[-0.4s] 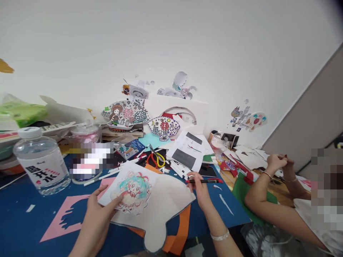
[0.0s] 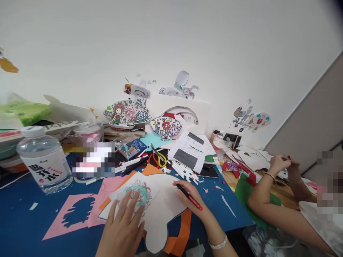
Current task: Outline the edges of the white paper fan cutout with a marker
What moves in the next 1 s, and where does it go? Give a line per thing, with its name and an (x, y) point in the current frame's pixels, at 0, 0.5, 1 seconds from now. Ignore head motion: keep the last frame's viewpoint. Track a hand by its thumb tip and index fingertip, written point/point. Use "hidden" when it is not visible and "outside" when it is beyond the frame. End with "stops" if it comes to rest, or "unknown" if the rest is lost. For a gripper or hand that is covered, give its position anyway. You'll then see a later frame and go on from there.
red and black marker: (189, 196) (190, 201) (184, 203)
white paper fan cutout: (157, 208) (156, 205) (154, 199)
left hand: (138, 218)/(145, 206) (135, 207)/(138, 207) (162, 217)/(161, 208)

